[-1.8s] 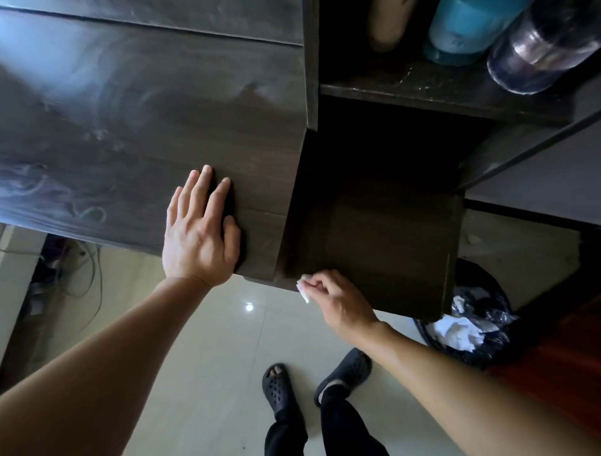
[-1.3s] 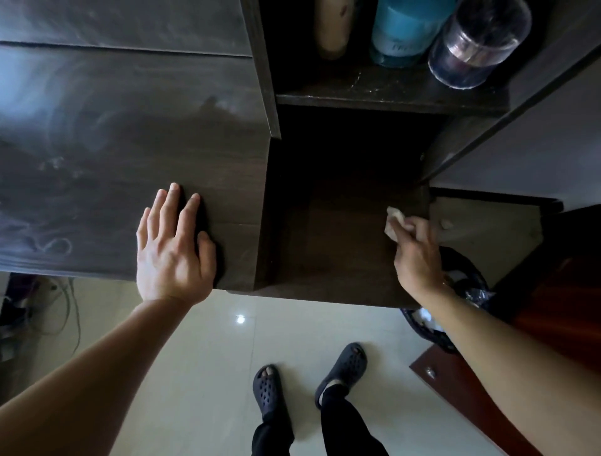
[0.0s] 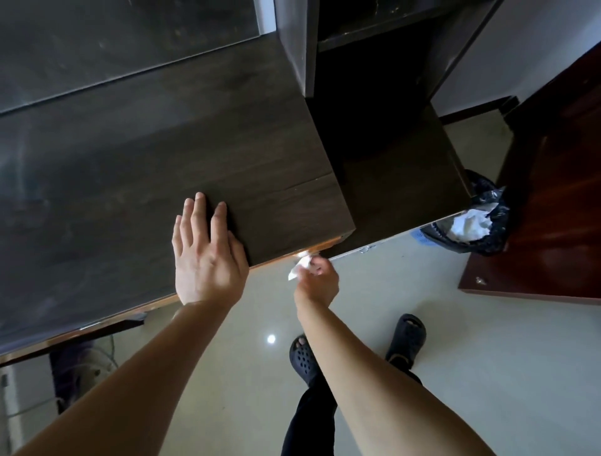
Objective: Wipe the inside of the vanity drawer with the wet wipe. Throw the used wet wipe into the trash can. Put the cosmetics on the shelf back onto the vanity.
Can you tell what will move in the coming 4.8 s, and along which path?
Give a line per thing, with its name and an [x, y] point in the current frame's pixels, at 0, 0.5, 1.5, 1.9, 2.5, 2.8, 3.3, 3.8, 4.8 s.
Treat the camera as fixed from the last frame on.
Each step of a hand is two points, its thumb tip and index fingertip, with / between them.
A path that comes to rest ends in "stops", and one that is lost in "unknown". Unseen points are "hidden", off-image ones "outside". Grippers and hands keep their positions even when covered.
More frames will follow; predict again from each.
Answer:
crumpled white wet wipe: [301, 267] [462, 261] [513, 226] [483, 223] [489, 221] [489, 221] [489, 221] hidden hidden
left hand: [225, 233]/[215, 207] [381, 228]/[380, 210] [487, 219]/[481, 218] [468, 220]/[462, 220] [550, 179]/[542, 177] outside/[588, 123] outside unknown
right hand: [303, 262]/[307, 258] [451, 262]/[468, 256] [512, 231]/[513, 230] [478, 227]/[483, 225] [534, 212]/[539, 211] [576, 184]/[572, 191] [565, 51]/[552, 48] unknown

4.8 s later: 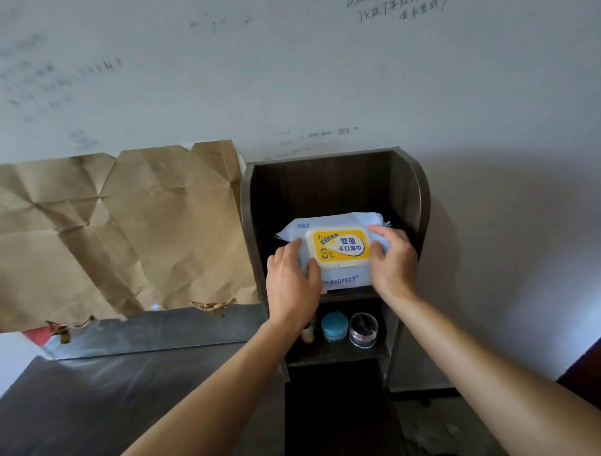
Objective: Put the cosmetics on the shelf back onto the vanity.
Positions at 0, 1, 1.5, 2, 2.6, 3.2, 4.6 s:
blue wet wipes pack with yellow label: [338, 248] [231, 443] [239, 445] [248, 433] stops
pink rectangular box: [308, 279] [308, 279] [308, 279] [308, 279] [308, 279] [308, 267] outside
small clear pink square compact: hidden [345, 272] [345, 272] [345, 272] [345, 272] [340, 274] [125, 452]
left hand: [310, 256]/[296, 236] outside outside/[209, 442] [208, 431]/[213, 420] [309, 292]/[303, 278] [328, 293]/[298, 260] outside
right hand: [377, 243]/[370, 227] [252, 412]/[236, 395] [241, 436]/[243, 406] [266, 407]/[274, 382] [359, 280]/[363, 264] [342, 287]/[341, 264] outside/[128, 447]

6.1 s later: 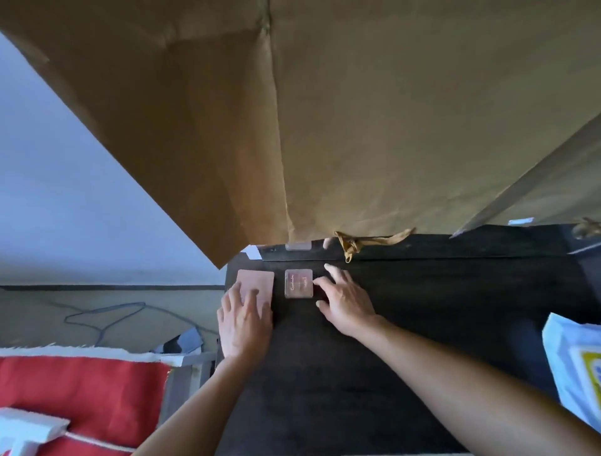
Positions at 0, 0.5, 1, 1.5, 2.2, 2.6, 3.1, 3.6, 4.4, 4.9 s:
clear rectangular case with white label: outside outside outside outside outside outside outside outside [377, 285] [363, 281]
left hand: [263, 300]/[254, 291] [470, 359]/[464, 347] outside outside outside outside outside [569, 445]/[542, 439] [347, 317]/[343, 314] [331, 281]/[332, 264]
right hand: [319, 299]/[317, 280] [546, 388]/[541, 368] outside outside outside outside outside outside [397, 300]/[378, 286] [393, 284]/[370, 280]

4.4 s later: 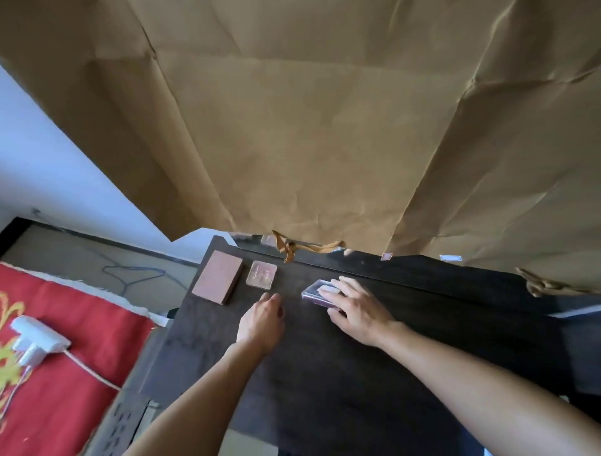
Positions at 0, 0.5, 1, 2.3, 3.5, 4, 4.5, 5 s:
beige foundation bottle with black cap: hidden hidden hidden hidden outside outside [582, 429] [406, 338]
pale mint cream jar: hidden hidden hidden hidden hidden outside outside [446, 347]
left hand: [281, 311]/[281, 308] [287, 279]/[295, 266] [310, 287]/[316, 274] outside outside outside outside [413, 338]/[403, 338]
right hand: [332, 309]/[323, 293] [341, 296]/[321, 287] [368, 323]/[364, 305] outside outside outside outside [484, 380]/[474, 349]

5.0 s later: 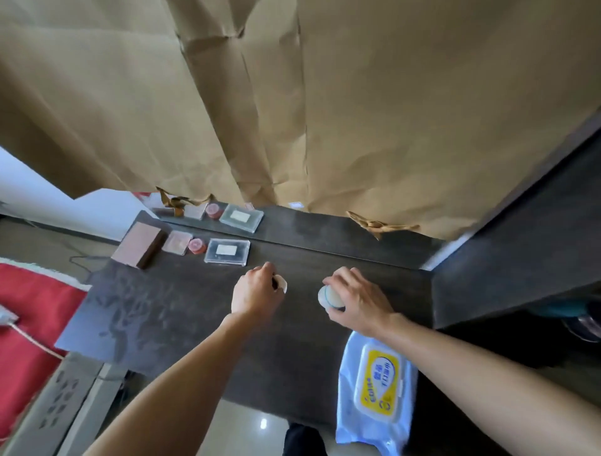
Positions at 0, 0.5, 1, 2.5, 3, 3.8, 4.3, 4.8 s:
beige foundation bottle with black cap: [279, 284] [253, 245] stops
pale mint cream jar: [330, 297] [291, 268] [287, 257] stops
teal blue jar: [559, 308] [559, 308] [559, 308] [559, 308] [570, 311] [328, 323] [312, 273] [316, 264]
clear round powder jar with silver band: [588, 325] hidden hidden [585, 338] outside [404, 355] [349, 280] [351, 274]
left hand: [275, 279]/[269, 280] [252, 239]/[246, 237] [281, 243]/[278, 241] [515, 339]/[506, 316] [575, 331]/[560, 287] [342, 339]/[325, 301] [314, 285]/[313, 256] [315, 283]/[316, 254]
right hand: [334, 312]/[330, 289] [281, 267]/[282, 246] [315, 281]/[321, 254] [580, 362]/outside outside [405, 384]/[401, 331] [343, 293]/[350, 272] [346, 293]/[354, 276]

